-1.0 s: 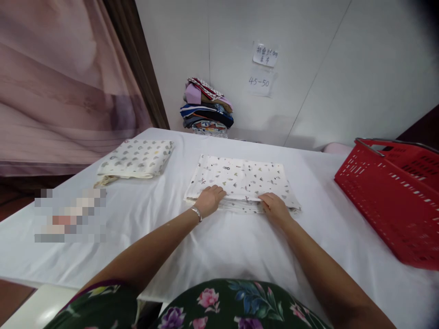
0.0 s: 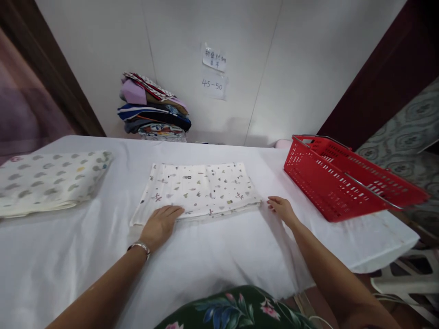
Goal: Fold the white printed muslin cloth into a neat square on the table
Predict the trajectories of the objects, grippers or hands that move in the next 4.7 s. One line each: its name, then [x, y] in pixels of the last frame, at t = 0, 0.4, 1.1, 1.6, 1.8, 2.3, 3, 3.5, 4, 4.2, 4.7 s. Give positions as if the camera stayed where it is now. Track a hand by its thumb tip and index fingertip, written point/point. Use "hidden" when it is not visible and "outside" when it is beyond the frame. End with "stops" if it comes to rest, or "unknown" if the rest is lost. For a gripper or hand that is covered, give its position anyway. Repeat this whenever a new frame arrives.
white printed muslin cloth: [198, 190] [198, 190] [198, 190] [201, 190] [207, 192] [215, 193] [210, 194] [210, 194] [207, 195] [207, 196] [202, 198]
left hand: [171, 219]/[183, 211] [170, 219]/[183, 210] [171, 219]/[183, 212] [169, 222]/[184, 214] [170, 224]/[186, 216] [159, 223]/[169, 215] [145, 222]/[137, 213] [147, 224]/[143, 222] [153, 221]/[145, 220] [152, 219]/[144, 216] [150, 218]/[152, 220]
right hand: [269, 202]/[267, 200] [255, 203]/[259, 206] [261, 204]/[263, 201] [260, 195]/[260, 202] [257, 201]/[259, 203] [262, 201]/[265, 202] [220, 213]/[218, 212] [157, 222]/[151, 221] [162, 211]/[157, 208] [161, 211]/[158, 209] [154, 212]/[151, 209]

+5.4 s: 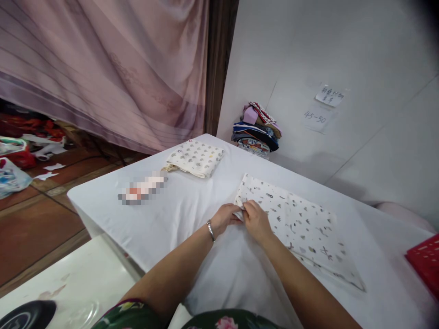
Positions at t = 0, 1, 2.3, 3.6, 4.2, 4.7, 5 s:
white printed muslin cloth: [291, 220] [282, 213] [283, 211] [283, 213] [284, 212] [282, 212] [286, 218]
left hand: [243, 209]/[244, 210] [241, 210]/[238, 213] [227, 211]/[224, 213] [228, 204]/[228, 209] [227, 206]/[227, 207] [230, 204]/[226, 206] [232, 204]/[226, 208]
right hand: [250, 209]/[243, 207] [251, 181]/[251, 180] [246, 185]/[243, 177] [248, 178]/[243, 175] [244, 180]/[244, 175] [257, 199]/[259, 191] [258, 209]/[258, 200]

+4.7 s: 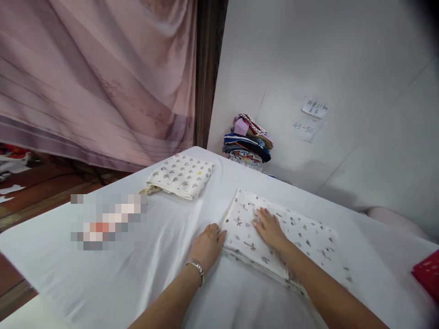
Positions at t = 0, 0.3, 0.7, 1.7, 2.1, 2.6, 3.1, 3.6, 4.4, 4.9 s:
white printed muslin cloth: [283, 237] [297, 252] [295, 252] [318, 270] [317, 276] [306, 262] [297, 254] [298, 250] [299, 252] [301, 257]
left hand: [222, 232]/[219, 233] [225, 232]/[218, 236] [226, 233]/[218, 236] [228, 230]/[220, 230] [227, 256]/[219, 246] [239, 209]/[229, 202] [244, 199]/[239, 194] stops
right hand: [254, 221]/[254, 210] [255, 235]/[254, 221] [344, 302]/[337, 282] [357, 297]/[360, 297] [379, 326]/[373, 310] [347, 254]/[354, 250] [334, 229]/[336, 228] [329, 227]/[331, 221] [305, 228]/[307, 220] [312, 239]/[314, 229]

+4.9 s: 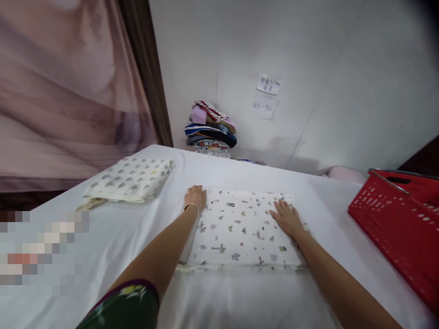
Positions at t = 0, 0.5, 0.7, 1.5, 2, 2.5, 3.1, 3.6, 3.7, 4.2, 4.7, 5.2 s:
white printed muslin cloth: [242, 227] [242, 227] [248, 233] [247, 246] [251, 247] [255, 250] [256, 252] [251, 240] [250, 235] [254, 238] stops
left hand: [205, 190]/[203, 188] [195, 223]/[189, 212] [189, 241]/[188, 235] [175, 256]/[177, 260] [172, 270]/[178, 267] [173, 270]/[178, 269] [181, 263]/[179, 269] [180, 260]/[177, 269] [181, 258]/[177, 260] [218, 268]/[220, 267] [212, 264]/[222, 265] [217, 262]/[223, 259]
right hand: [271, 209]/[274, 200] [264, 229]/[264, 217] [233, 252]/[231, 233] [195, 267]/[191, 262] [195, 263]/[192, 260] [194, 266]/[191, 262] [191, 273]/[189, 263] [250, 272]/[243, 259] [276, 271]/[269, 258] [255, 269]/[251, 269] [248, 267]/[244, 268] [249, 266]/[243, 265]

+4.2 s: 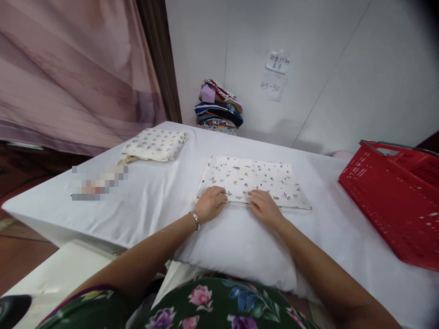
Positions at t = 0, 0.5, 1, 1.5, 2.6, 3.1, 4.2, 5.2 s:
right hand: [252, 203]/[249, 204] [247, 204]/[243, 205] [247, 203]/[243, 203] [247, 203]/[242, 202] [244, 203]/[241, 205] [246, 204]/[242, 206] [248, 202]/[242, 200] [275, 209]/[271, 200]

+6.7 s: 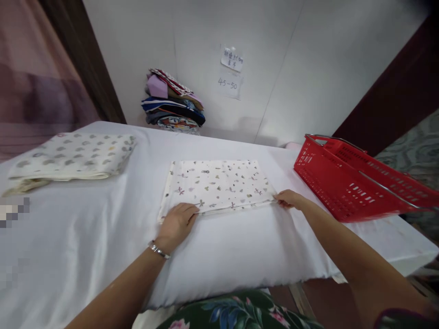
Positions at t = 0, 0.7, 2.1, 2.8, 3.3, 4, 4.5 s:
white printed muslin cloth: [217, 185] [221, 185] [230, 191] stops
left hand: [197, 214]/[200, 212] [196, 214]/[200, 214] [180, 214]/[175, 210] [182, 198]/[178, 201] [178, 197]/[175, 200] [182, 179]/[177, 183] [176, 169]/[173, 175]
right hand: [272, 198]/[278, 201] [275, 197]/[279, 197] [274, 194]/[274, 188] [193, 217]/[185, 213] [194, 216]/[183, 216] [192, 218]/[185, 219] [186, 232]/[178, 230]

